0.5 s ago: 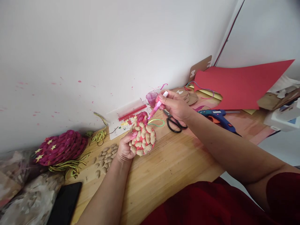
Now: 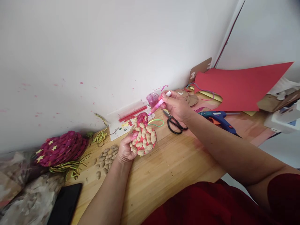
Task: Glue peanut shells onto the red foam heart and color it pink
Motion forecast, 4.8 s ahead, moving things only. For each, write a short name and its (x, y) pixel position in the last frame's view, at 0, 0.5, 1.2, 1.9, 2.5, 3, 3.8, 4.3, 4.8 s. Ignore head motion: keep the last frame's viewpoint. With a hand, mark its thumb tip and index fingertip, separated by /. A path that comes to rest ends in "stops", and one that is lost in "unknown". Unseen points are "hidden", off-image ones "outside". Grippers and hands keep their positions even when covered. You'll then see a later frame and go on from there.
red foam shape covered in peanut shells: (143, 137) (142, 136) (142, 134) (141, 123) (142, 123) (143, 127) (145, 128) stops
pink and white paintbrush: (159, 104) (157, 105) (160, 101) (152, 98) (153, 93) (156, 101) (158, 101) (159, 102) (160, 99)
left hand: (139, 134)/(141, 130) (138, 134)/(140, 128) (136, 131)/(137, 128) (140, 127)/(138, 127) (143, 127)/(139, 126) (142, 128)/(135, 118) (142, 129)/(140, 123) stops
right hand: (160, 96)/(163, 101) (158, 97)/(160, 102) (160, 93)/(163, 99) (150, 95)/(152, 96) (151, 89)/(154, 92) (158, 88)/(162, 98) (159, 92)/(161, 97) (159, 92)/(161, 98) (162, 90)/(162, 96)

